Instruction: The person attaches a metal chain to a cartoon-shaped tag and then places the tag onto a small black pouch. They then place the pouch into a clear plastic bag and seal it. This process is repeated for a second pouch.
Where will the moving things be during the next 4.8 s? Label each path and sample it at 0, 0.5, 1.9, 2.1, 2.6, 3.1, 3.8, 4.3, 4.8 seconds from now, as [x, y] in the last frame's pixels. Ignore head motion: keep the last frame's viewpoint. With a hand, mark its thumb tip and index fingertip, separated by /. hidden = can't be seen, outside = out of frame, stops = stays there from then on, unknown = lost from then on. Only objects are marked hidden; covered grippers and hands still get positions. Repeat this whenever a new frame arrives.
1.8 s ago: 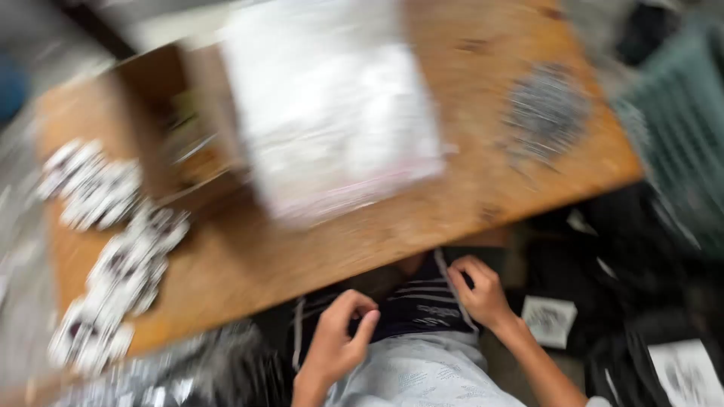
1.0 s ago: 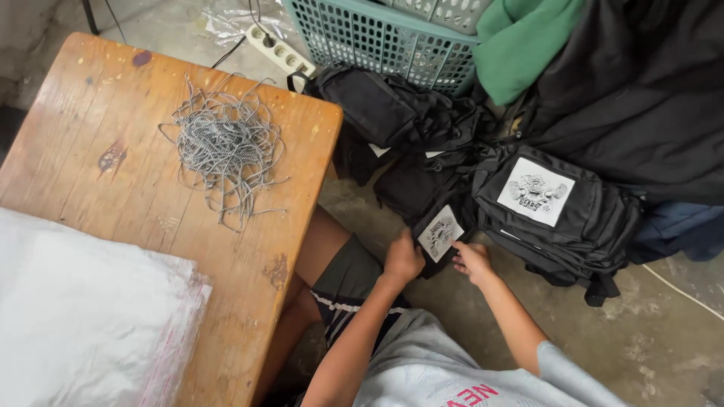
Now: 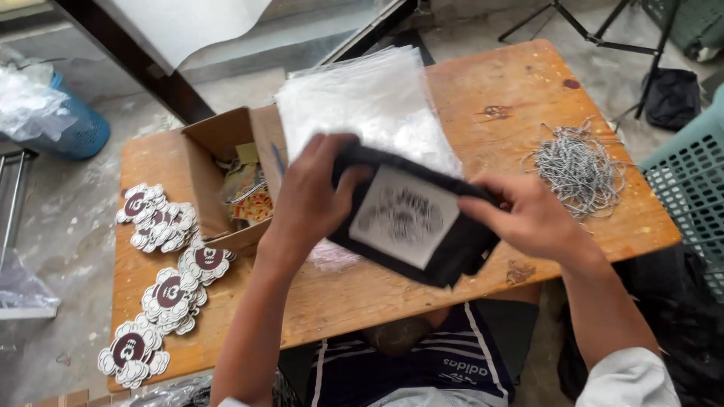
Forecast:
small black pouch with white printed patch: [407, 217] [365, 177] stops
cartoon skull-shaped tag: [209, 258] [209, 258] [209, 258] [209, 258] [209, 258] [166, 274] [363, 170] [356, 184] [361, 188]
short metal ball chain: hidden hidden hidden hidden hidden hidden [382, 134] [375, 172] [372, 180]
left hand: [364, 169]/[356, 140] [412, 239]/[419, 223] [282, 238]/[269, 219] [278, 241]/[254, 213] [289, 309]/[286, 287] [187, 349]/[219, 301] [362, 170]/[370, 169] [361, 185]/[362, 183] [364, 190]/[366, 184]
right hand: [464, 203]/[460, 197] [524, 161]/[525, 161] [452, 118]/[459, 117] [315, 177]/[298, 190] [212, 254]/[204, 256] [182, 278]/[181, 275] [387, 137]/[377, 132] [379, 169]/[377, 169] [378, 176]/[377, 181]

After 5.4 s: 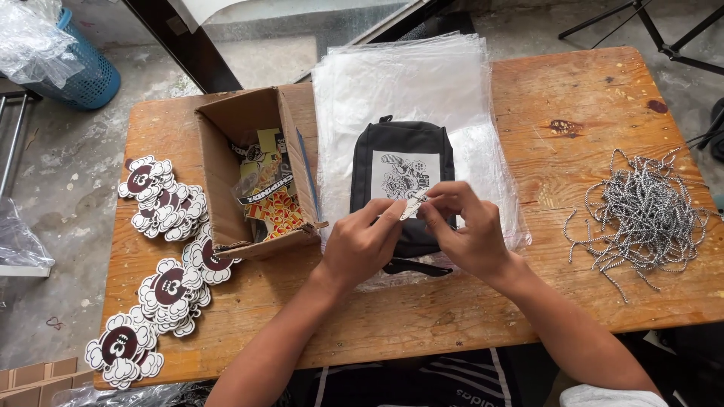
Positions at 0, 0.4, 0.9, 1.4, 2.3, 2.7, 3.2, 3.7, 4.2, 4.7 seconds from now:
small black pouch with white printed patch: [404, 181] [404, 181] [404, 181] [404, 181] [407, 163] stops
cartoon skull-shaped tag: [411, 207] [410, 213] [417, 212] [419, 212] [455, 199] [444, 235] [438, 236] [435, 253] stops
short metal ball chain: [421, 200] [419, 210] [438, 206] [446, 207] [473, 189] [421, 218] [421, 218] [411, 230] [422, 238] [428, 246]
left hand: [399, 213]/[407, 205] [394, 215]/[405, 209] [396, 217]/[410, 206] [382, 215]/[365, 174] [417, 229]/[417, 233] [407, 227]/[407, 227] [412, 232]/[407, 242] [397, 218]/[396, 230] [408, 220]/[410, 227] [420, 233]/[418, 229]
right hand: [425, 204]/[427, 197] [429, 212]/[417, 207] [452, 183]/[442, 183] [459, 191]/[461, 192] [473, 180]/[467, 176] [433, 240]/[424, 236] [426, 235]/[436, 223] [459, 217]/[452, 216] [453, 238]/[445, 246] [447, 257]/[438, 251]

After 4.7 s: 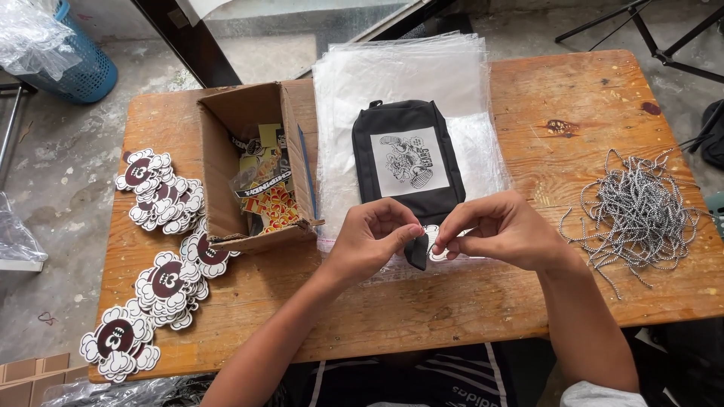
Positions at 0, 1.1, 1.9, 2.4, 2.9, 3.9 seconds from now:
short metal ball chain: [429, 240] [423, 219] [417, 220] [424, 234] [419, 228] [421, 223]
right hand: [448, 250]/[439, 244] [429, 213]/[421, 204] [421, 223]/[414, 217] [429, 235]/[426, 236] [425, 220]/[416, 224] [432, 223]/[426, 226]

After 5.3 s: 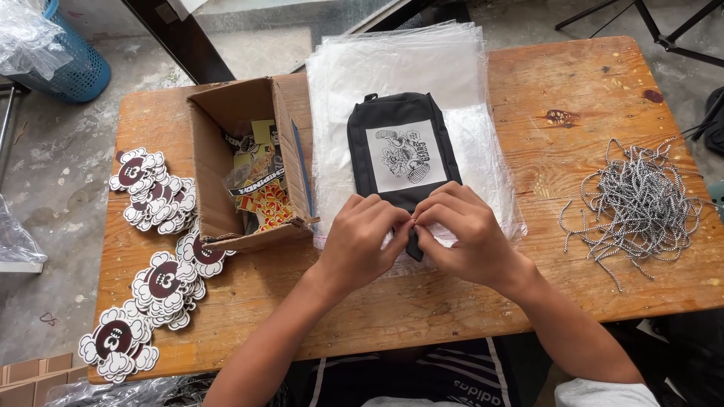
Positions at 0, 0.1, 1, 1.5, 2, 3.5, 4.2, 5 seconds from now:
right hand: [416, 221]/[418, 229] [419, 225]/[417, 229] [425, 223]/[420, 221] [423, 214]/[423, 212] [423, 212]/[422, 218] [425, 222]/[423, 225] stops

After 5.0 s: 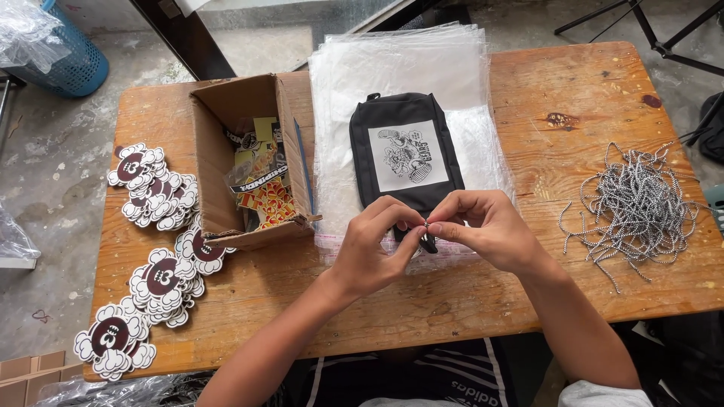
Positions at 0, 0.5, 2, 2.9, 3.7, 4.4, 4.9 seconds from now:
small black pouch with white printed patch: [406, 155] [406, 155] [406, 155] [397, 162] [403, 164] [427, 163] [436, 175]
cartoon skull-shaped tag: hidden hidden [448, 250] [417, 200] [417, 186] [428, 192] [461, 236]
short metal ball chain: [427, 228] [424, 229] [423, 239] [417, 228] [422, 216] [444, 233] [473, 271]
left hand: [423, 226]/[423, 226] [419, 224]/[420, 226] [409, 246]/[409, 241] [386, 217]/[386, 204] [387, 203]/[350, 167] [425, 199]/[358, 160] [447, 246]/[398, 208]
right hand: [427, 231]/[426, 225] [429, 229]/[426, 223] [451, 248]/[453, 242] [399, 193]/[396, 187] [430, 170]/[466, 170] [483, 242]/[518, 161] [520, 285]/[488, 293]

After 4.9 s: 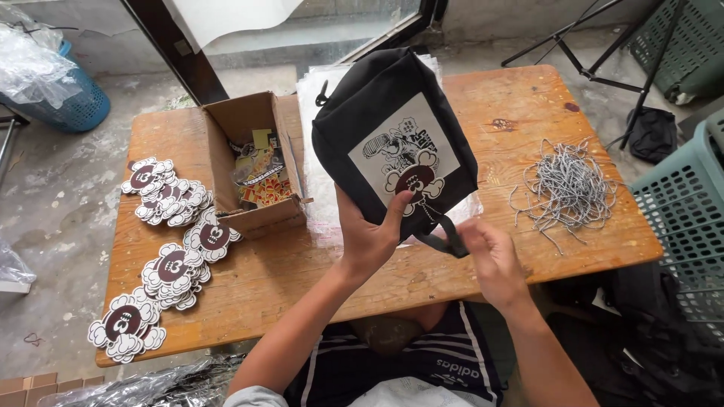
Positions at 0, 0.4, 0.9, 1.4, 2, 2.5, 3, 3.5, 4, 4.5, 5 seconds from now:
small black pouch with white printed patch: [396, 145] [395, 155] [458, 185] [458, 221] [478, 262] [459, 206] [439, 184] [425, 150] [421, 149] [423, 147] [410, 145]
cartoon skull-shaped tag: [415, 181] [405, 175] [465, 204] [465, 231] [499, 267] [458, 210] [448, 194] [425, 147] [421, 150] [421, 159] [412, 167]
short metal ball chain: [430, 216] [420, 214] [466, 243] [481, 261] [524, 303] [467, 240] hidden hidden hidden hidden hidden
clear plastic bag: hidden hidden [373, 145] [379, 150] [402, 175] [386, 174] [399, 175] [420, 178] [418, 177] [430, 180] [418, 173]
left hand: [406, 190]/[369, 164] [392, 177]/[364, 152] [453, 206]/[434, 186] [369, 223]/[368, 204] [388, 199]/[384, 201] [416, 212]/[417, 209] [424, 208]/[426, 206] [417, 230]/[424, 227] [358, 253]/[362, 238] [392, 254]/[376, 232] [419, 238]/[409, 195]
right hand: [465, 222]/[446, 238] [450, 266]/[453, 278] [476, 230]/[477, 203] [495, 256]/[493, 242] [525, 275]/[506, 261] [478, 221]/[474, 209] [459, 204]/[450, 193] [439, 164]/[424, 157] [461, 203]/[458, 195] [481, 254]/[508, 236] [420, 224]/[424, 166]

